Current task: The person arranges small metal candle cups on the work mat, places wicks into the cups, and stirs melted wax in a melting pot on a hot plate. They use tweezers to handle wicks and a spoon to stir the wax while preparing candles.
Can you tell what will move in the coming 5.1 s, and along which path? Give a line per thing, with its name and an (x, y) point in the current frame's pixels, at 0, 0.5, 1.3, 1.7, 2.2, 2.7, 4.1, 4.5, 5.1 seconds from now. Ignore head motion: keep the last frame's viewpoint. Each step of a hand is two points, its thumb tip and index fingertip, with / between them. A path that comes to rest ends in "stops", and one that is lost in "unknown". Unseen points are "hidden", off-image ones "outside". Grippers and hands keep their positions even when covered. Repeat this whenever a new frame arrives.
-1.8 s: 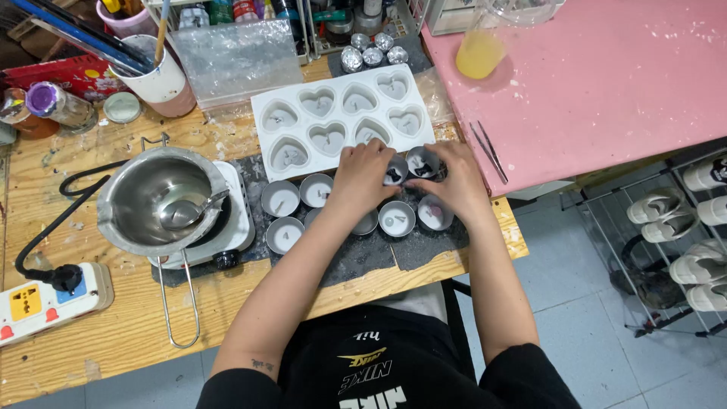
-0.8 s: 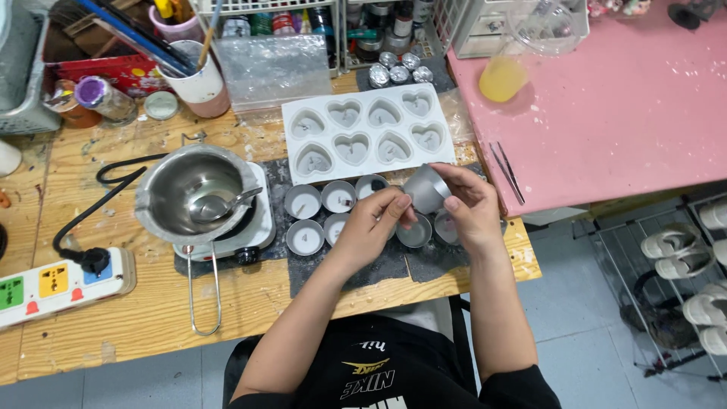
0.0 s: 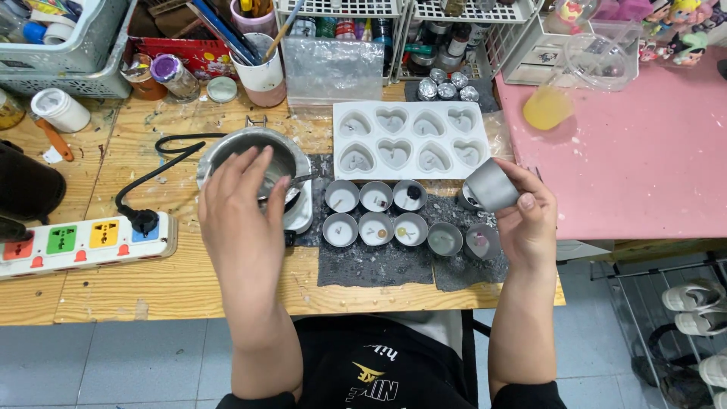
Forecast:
metal candle cup with black bow charm: (491, 185) (460, 201) (451, 202) (450, 199) (448, 184) stops
metal candle cup with pink charm: (483, 241) (483, 241) (483, 241) (483, 241) (483, 241) (483, 241) (493, 217) (515, 220) (489, 240)
left hand: (283, 181)/(266, 151) (447, 221)/(438, 186) (422, 217)/(431, 208) (420, 214)/(426, 203) (405, 195)/(407, 185) (426, 232)/(414, 180) (437, 274)/(436, 256) (468, 266)/(464, 229) (458, 270)/(457, 237)
right hand: (527, 197)/(500, 162) (473, 217)/(469, 177) (451, 226)/(459, 179) (449, 223)/(459, 176) (445, 203)/(452, 167) (452, 260)/(458, 200) (479, 236)/(497, 193) (500, 234)/(524, 200) (502, 226)/(503, 213)

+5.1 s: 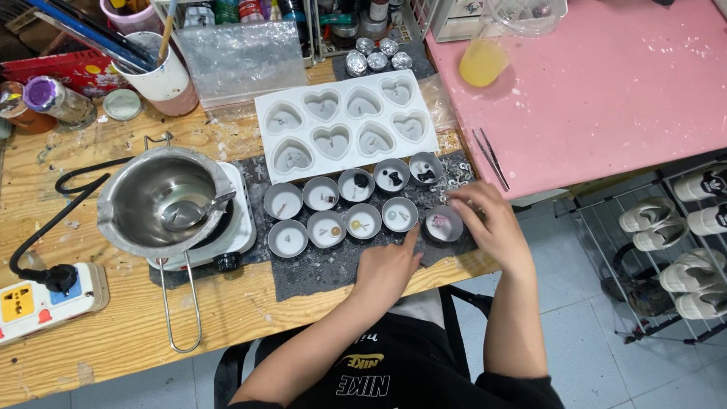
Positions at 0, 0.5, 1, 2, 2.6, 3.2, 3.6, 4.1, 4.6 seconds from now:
metal candle cup with pink charm: (442, 225) (439, 226) (439, 226) (439, 226) (439, 226) (439, 226) (439, 226) (439, 226) (436, 199)
left hand: (419, 257)/(412, 224) (416, 245)/(413, 239) (419, 244)/(417, 236) (416, 245)/(413, 221) (416, 245)/(410, 218) (417, 246)/(410, 219) (418, 245)/(410, 222) (415, 247)/(407, 218) (413, 251)/(403, 223)
right hand: (453, 207)/(451, 193) (436, 212)/(429, 202) (470, 176)/(469, 165) (451, 209)/(446, 194) (450, 208)/(457, 199) (462, 192)/(467, 185) (460, 183)/(467, 177) (463, 184)/(467, 168) (428, 219)/(451, 178)

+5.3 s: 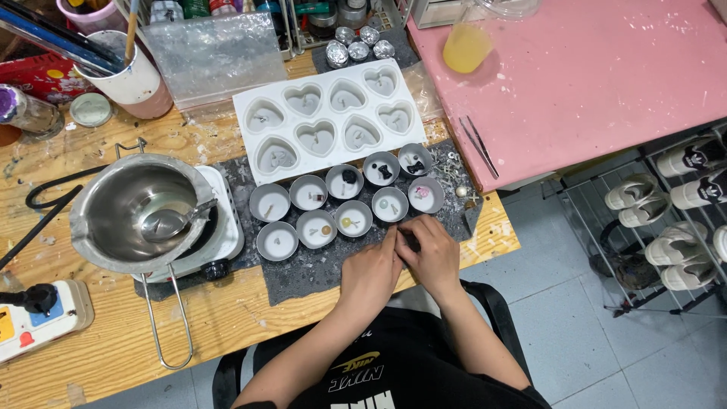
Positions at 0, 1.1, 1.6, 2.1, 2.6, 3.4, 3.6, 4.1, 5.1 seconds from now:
left hand: (397, 257)/(391, 224) (388, 252)/(383, 250) (353, 285)/(349, 275) (349, 281)/(348, 270) (346, 277)/(346, 262) (366, 277)/(344, 243) (366, 273)/(344, 242) (365, 273)/(344, 241) (336, 298)/(309, 265)
right hand: (397, 235)/(404, 228) (454, 195)/(464, 177) (379, 237)/(385, 197) (344, 247)/(349, 205) (346, 241)/(351, 202) (345, 241)/(349, 228) (348, 237)/(352, 230) (366, 225)/(371, 220) (321, 260)/(318, 241)

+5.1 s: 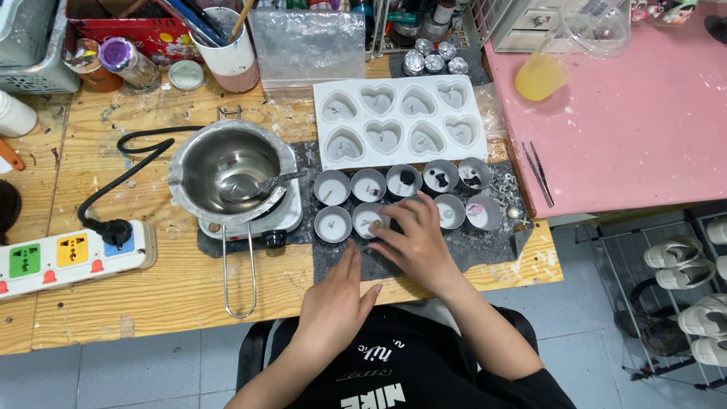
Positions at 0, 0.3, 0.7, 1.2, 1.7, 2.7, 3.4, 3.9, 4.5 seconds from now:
metal candle cup with orange charm: (369, 220) (372, 216) (373, 215) (385, 203) (409, 210) (408, 257) stops
left hand: (379, 287)/(357, 252) (375, 289)/(352, 258) (385, 279)/(357, 244) (381, 278)/(356, 243) (383, 265)/(364, 240) (373, 231)/(362, 239) (365, 234)/(354, 242) (305, 248)/(302, 234) (221, 159)/(207, 164)
right hand: (373, 248)/(375, 229) (373, 240)/(378, 233) (369, 239)/(374, 232) (393, 221)/(400, 215) (411, 232)/(417, 225) (411, 280)/(416, 273) (411, 282)/(417, 275) (408, 283)/(412, 276) (408, 284)/(411, 277)

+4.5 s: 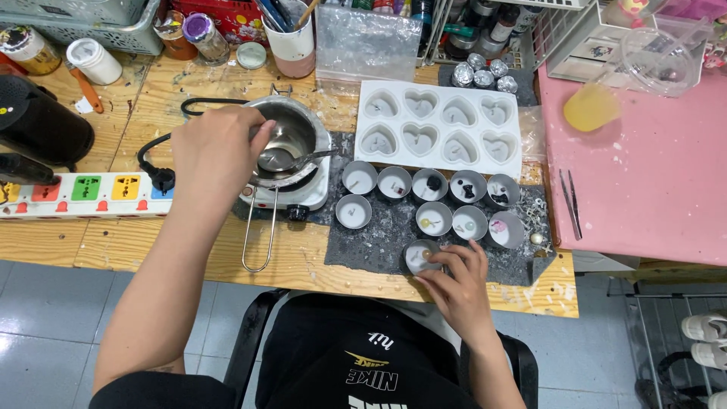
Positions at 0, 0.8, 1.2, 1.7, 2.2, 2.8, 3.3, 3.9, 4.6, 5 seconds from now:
metal candle cup with orange charm: (421, 258) (402, 239) (394, 218) (397, 219) stops
metal candle cup with short wick: (353, 211) (353, 211) (353, 211) (350, 204) (372, 186) (357, 215) (367, 220) stops
metal candle cup with long wick: (359, 178) (359, 178) (359, 178) (359, 178) (359, 178) (359, 178) (357, 175) (370, 153) (384, 190) (421, 176)
left hand: (270, 126)/(258, 129) (369, 265)/(365, 245) (360, 259)/(350, 234) (367, 266)/(344, 229) (366, 260)/(342, 224) (365, 251)/(327, 205) (372, 236)/(339, 193) (383, 228)/(339, 186) (362, 199)/(368, 215) (350, 225)/(360, 218)
right hand: (419, 282)/(424, 275) (397, 261)/(401, 255) (382, 236)/(389, 230) (357, 226)/(355, 220) (380, 212)/(379, 201) (356, 236)/(357, 219) (351, 195)/(356, 190) (370, 166)/(378, 165) (390, 212)/(393, 203) (428, 198)/(434, 192)

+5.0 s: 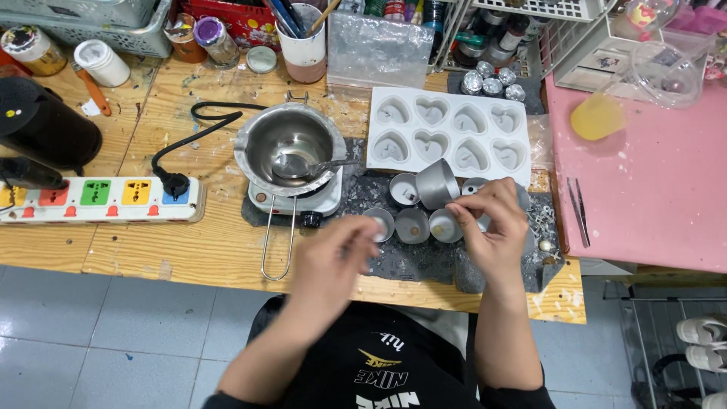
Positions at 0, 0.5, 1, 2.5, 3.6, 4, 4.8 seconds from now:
metal candle cup with long wick: (437, 184) (438, 179) (438, 179) (374, 188) stops
white silicone heart mold: (449, 134) (449, 134) (449, 134) (449, 134) (471, 140) (464, 129) (464, 129)
left hand: (372, 234)/(381, 227) (296, 170)/(287, 137) (389, 223)/(391, 205) (367, 251)/(365, 253) (360, 242)/(361, 252) stops
right hand: (447, 207)/(454, 201) (445, 200)/(450, 194) (445, 199)/(448, 193) (391, 188)/(391, 187) (547, 149)/(554, 149) (413, 139)/(416, 121) (365, 159)/(359, 147)

